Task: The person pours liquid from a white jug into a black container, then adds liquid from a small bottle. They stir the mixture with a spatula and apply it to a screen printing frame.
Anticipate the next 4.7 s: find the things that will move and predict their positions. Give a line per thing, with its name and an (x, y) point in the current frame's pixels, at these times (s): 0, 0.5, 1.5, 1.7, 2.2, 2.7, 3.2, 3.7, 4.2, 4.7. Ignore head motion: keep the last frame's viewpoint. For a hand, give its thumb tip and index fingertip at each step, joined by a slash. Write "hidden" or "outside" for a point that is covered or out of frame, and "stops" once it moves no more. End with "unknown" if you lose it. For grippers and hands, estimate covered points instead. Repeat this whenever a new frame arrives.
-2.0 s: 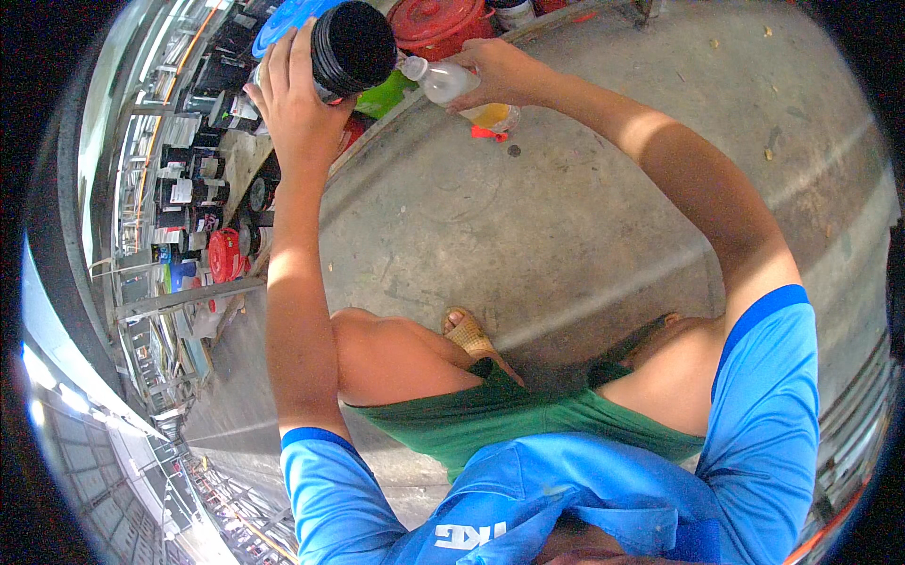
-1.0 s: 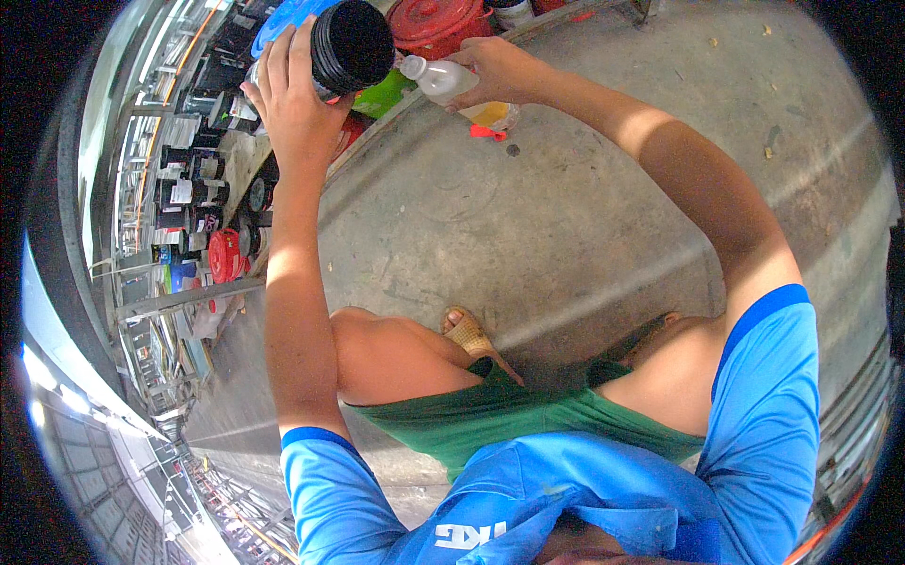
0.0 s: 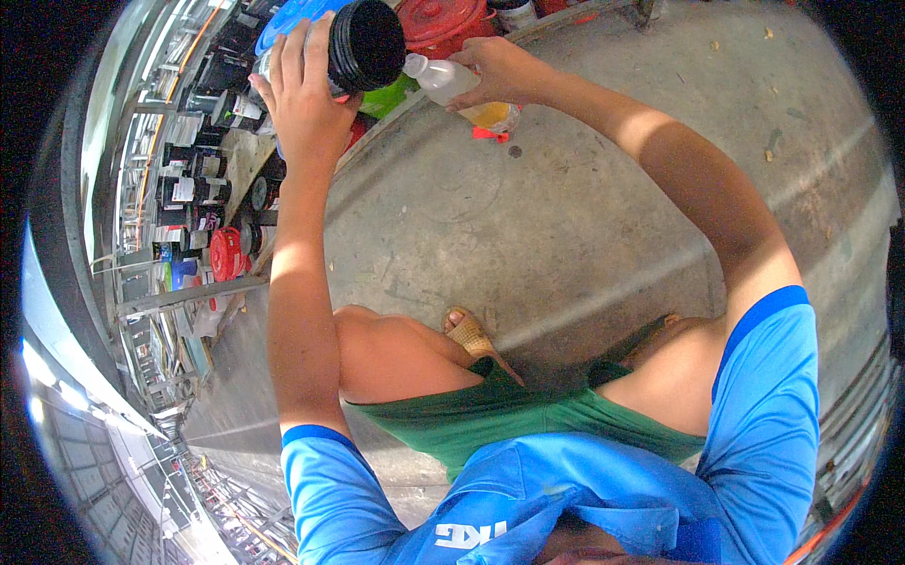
black plastic container: (348, 49) (405, 67) hidden hidden hidden hidden hidden hidden hidden hidden
small clear bottle of yellowish liquid: (467, 96) (490, 62) hidden hidden hidden hidden hidden hidden hidden hidden
left hand: (358, 82)/(335, 15) (407, 69)/(384, 44) unknown
right hand: (452, 111)/(445, 70) (481, 79)/(484, 34) unknown

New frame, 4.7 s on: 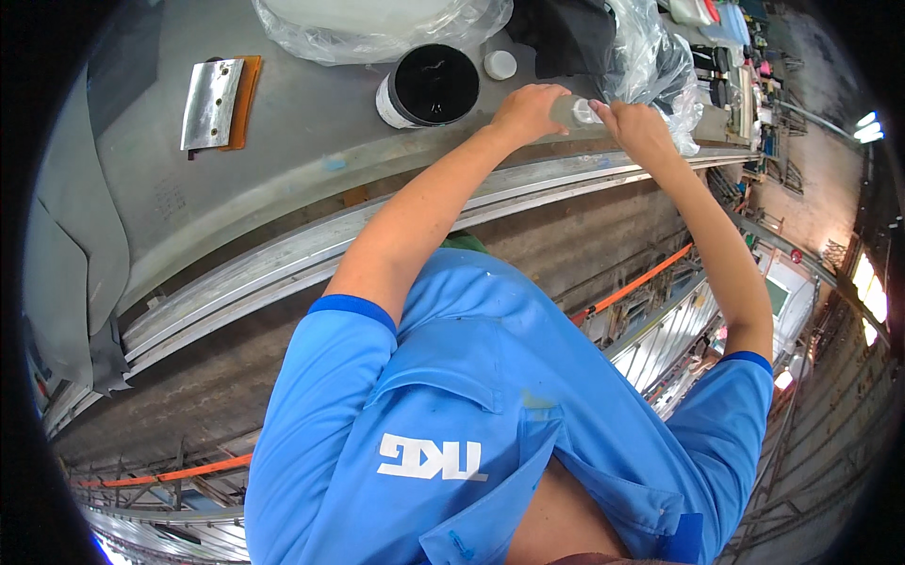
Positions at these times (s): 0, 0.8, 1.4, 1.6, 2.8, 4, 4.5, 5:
small clear bottle of yellowish liquid: (571, 113) (572, 117) (548, 112) stops
large white plastic jug: (365, 11) (365, 11) outside outside (187, 128) (201, 102) (223, 92) (195, 103)
left hand: (565, 133)/(566, 94) (565, 138)/(561, 87) (243, 53)/(278, 43) (217, 26)/(269, 22) (88, 254)/(115, 207) (59, 234)/(80, 187) unknown
right hand: (600, 120)/(611, 111) (611, 29)/(627, 50) unknown

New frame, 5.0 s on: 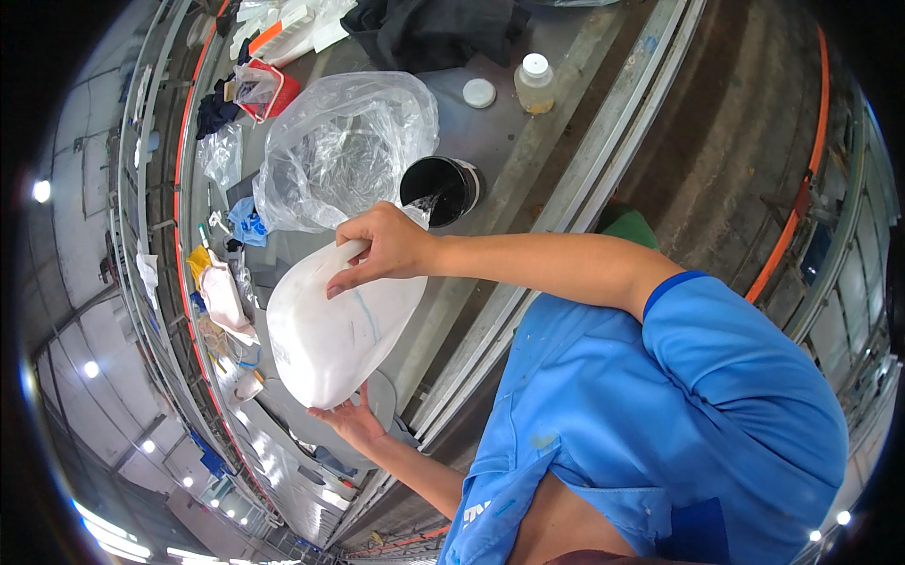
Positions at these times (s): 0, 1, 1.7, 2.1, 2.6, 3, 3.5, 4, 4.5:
large white plastic jug: (344, 311) (341, 309) (339, 307) (340, 307) (354, 299) (329, 248) (289, 159) (306, 136) (307, 135)
wide white jug cap: (479, 93) (479, 93) (479, 93) (479, 93) (479, 93) (479, 93) (479, 93) (479, 93) (423, 62)
left hand: (305, 407)/(306, 384) (301, 397)/(297, 376) (294, 404)/(296, 384) (295, 401)/(297, 382) (331, 386)/(332, 357) (346, 327)/(357, 293) (330, 224)/(325, 225) (274, 156)/(230, 169) (276, 158)/(234, 170)
right hand: (337, 296)/(361, 260) (338, 288)/(360, 256) (339, 281)/(364, 252) (340, 282)/(366, 251) (329, 312)/(351, 270) (261, 311)/(271, 248) (243, 221)/(252, 157) (323, 74)/(324, 54) (428, 72)/(423, 35)

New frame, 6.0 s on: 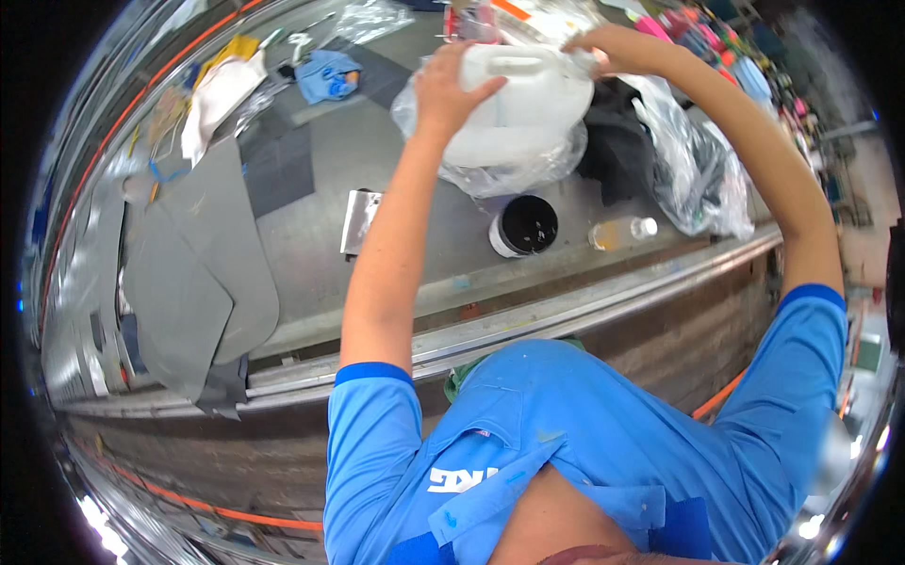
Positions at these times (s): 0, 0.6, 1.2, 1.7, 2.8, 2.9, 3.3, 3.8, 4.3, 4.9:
black plastic container: (523, 227) (519, 233) (539, 235) (739, 261) (829, 250) (829, 246) (830, 229) (831, 209) (827, 189) (835, 186)
small clear bottle of yellowish liquid: (619, 233) (620, 241) (681, 294) (751, 348) (783, 336) (795, 324) (825, 270) (837, 238) (839, 209) (850, 208)
small white bottle cap: (648, 227) (641, 233) (689, 287) (752, 340) (781, 339) (793, 325) (825, 277) (838, 243) (839, 208) (851, 213)
wide white jug cap: (595, 62) (568, 61) hidden hidden hidden hidden hidden hidden hidden hidden
left hand: (500, 80)/(461, 42) (521, 273)/(477, 211) (535, 257)/(503, 206) (726, 280)/(723, 227) (824, 259)/(825, 240) (824, 255)/(826, 236) (827, 237)/(826, 220) (830, 216)/(828, 203) (825, 194)/(823, 183) (831, 191)/(829, 179)
right hand: (599, 80)/(563, 39) (618, 255)/(638, 229) (665, 298)/(682, 288) (742, 346)/(752, 343) (782, 330)/(784, 339) (793, 318)/(795, 325) (821, 271)/(824, 273) (834, 239)/(836, 239) (837, 212)/(838, 205) (848, 213)/(848, 206)

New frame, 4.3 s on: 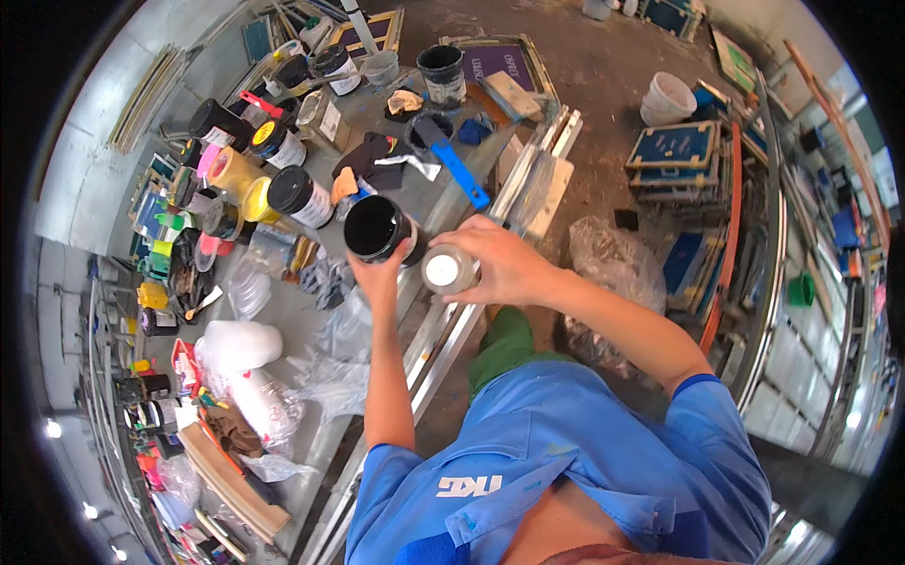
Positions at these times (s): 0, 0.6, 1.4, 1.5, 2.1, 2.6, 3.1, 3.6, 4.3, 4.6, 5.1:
black plastic container: (383, 232) (371, 194) (535, 6) outside outside outside outside outside outside (308, 9) (308, 24)
small clear bottle of yellowish liquid: (451, 268) (571, 73) (570, 3) (579, 7) outside outside outside outside (275, 10) (251, 39) (255, 67)
small white bottle cap: (443, 270) (580, 18) outside outside outside outside outside outside outside (241, 29) (243, 55)
left hand: (408, 241)/(364, 227) (405, 196)/(338, 207) (564, 17)/(504, 11) (570, 0)/outside outside outside outside outside (326, 2)/(334, 7) (307, 15)/(317, 15) (308, 32)/(328, 25)
right hand: (455, 301)/(439, 245) (587, 109)/(557, 69) (573, 10)/outside (583, 12)/(576, 3) outside outside outside outside (280, 18)/(267, 26) (257, 49)/(245, 61) (268, 72)/(255, 87)

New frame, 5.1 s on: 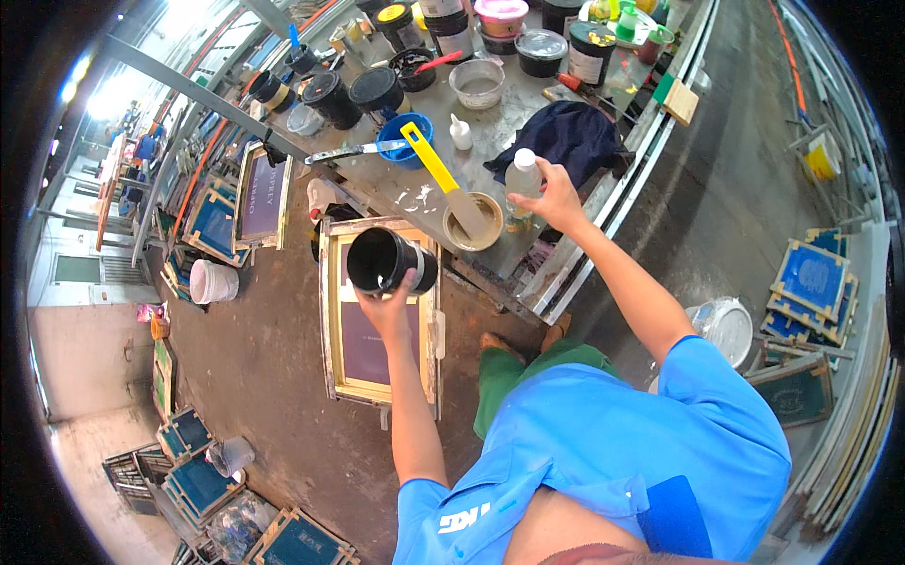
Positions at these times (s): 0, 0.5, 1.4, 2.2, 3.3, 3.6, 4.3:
black plastic container: (390, 263) (392, 170) (489, 126) (498, 122) stops
yellow-handled spatula: (443, 175) (443, 175) (443, 175) (443, 175) (415, 157) (426, 150) (439, 141)
plastic cup of beige ink: (472, 222) (472, 222) (472, 222) (472, 222) (459, 193) (463, 187) (467, 184)
left hand: (413, 272)/(364, 259) (419, 197)/(374, 171) (513, 153)/(462, 121) (468, 264)/(433, 242) (471, 224)/(447, 195) (472, 220)/(449, 192) (473, 220)/(451, 185)
right hand: (510, 201)/(526, 160) (535, 215)/(538, 157) (567, 132)/(567, 114) (465, 133)/(458, 97) (401, 112)/(408, 139) (388, 101)/(404, 122) (410, 110)/(411, 84)

